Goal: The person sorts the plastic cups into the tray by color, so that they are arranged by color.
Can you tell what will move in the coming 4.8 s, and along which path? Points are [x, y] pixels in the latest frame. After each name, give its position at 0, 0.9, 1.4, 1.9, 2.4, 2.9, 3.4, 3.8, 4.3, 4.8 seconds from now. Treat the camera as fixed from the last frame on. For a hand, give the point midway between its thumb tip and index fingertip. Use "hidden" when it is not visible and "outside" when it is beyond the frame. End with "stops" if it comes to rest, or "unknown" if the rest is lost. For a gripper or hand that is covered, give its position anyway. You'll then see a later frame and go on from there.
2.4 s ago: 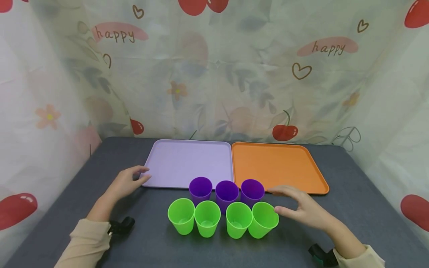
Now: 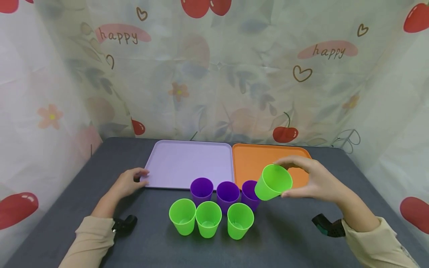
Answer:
green plastic cup: [273, 182] [242, 156] [223, 149] [199, 148] [180, 152] [166, 159] [161, 166] [160, 168] stops
right hand: [276, 179] [243, 153] [224, 145] [201, 144] [180, 148] [167, 153] [164, 162] [163, 163] [162, 164] [163, 154]

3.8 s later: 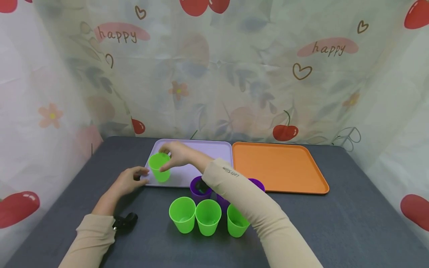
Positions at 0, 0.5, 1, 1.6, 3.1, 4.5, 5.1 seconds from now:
green plastic cup: [238, 220] [238, 220] [238, 220] [238, 220] [238, 220] [243, 213] [249, 200]
right hand: [163, 162] [162, 162] [163, 153] [195, 149] [240, 207] [244, 205] [252, 192]

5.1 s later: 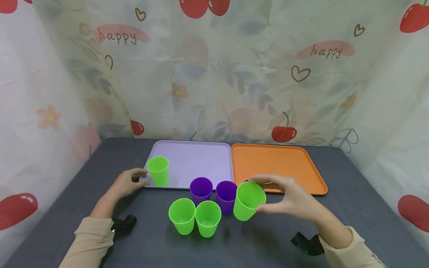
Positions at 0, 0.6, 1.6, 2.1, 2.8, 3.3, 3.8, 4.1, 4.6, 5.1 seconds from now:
green plastic cup: [249, 200] [245, 186] [227, 164] [214, 159] [199, 158] [189, 162] [184, 168] [182, 170] stops
right hand: [252, 192] [249, 179] [230, 158] [216, 152] [199, 151] [188, 155] [183, 160] stops

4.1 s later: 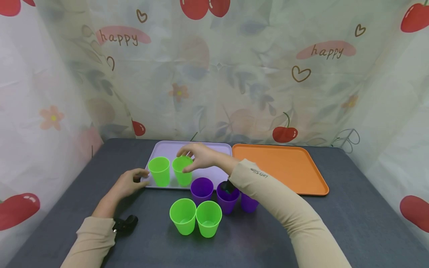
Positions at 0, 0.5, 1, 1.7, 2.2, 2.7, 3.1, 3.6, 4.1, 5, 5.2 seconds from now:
right hand: [182, 163] [183, 164] [182, 161] [199, 152] [213, 168] [219, 183] [217, 198] [212, 208] stops

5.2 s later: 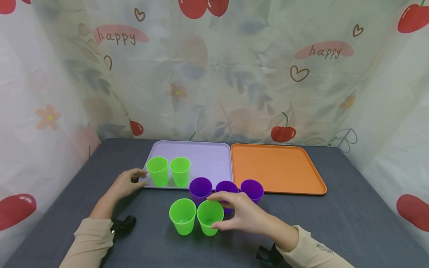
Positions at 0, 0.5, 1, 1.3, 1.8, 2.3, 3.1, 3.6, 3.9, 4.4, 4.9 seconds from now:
green plastic cup: [210, 217] [213, 213] [216, 207] [220, 201] [225, 189] [228, 173] [223, 159] [214, 159] [212, 161] [208, 160] [205, 163]
right hand: [210, 210] [214, 207] [218, 200] [221, 194] [228, 182] [231, 168] [223, 153] [213, 152] [211, 153] [206, 152] [203, 154]

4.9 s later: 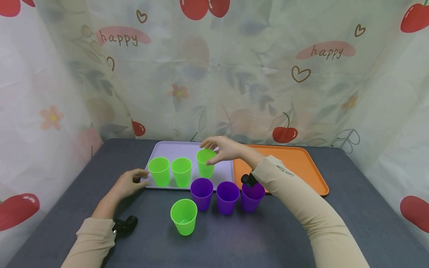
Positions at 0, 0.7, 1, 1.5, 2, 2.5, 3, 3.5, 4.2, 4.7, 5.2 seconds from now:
right hand: [204, 155] [202, 161] [204, 162] [204, 163] [205, 158] [209, 154] [209, 174] [201, 195] [192, 206] [188, 208] [187, 209]

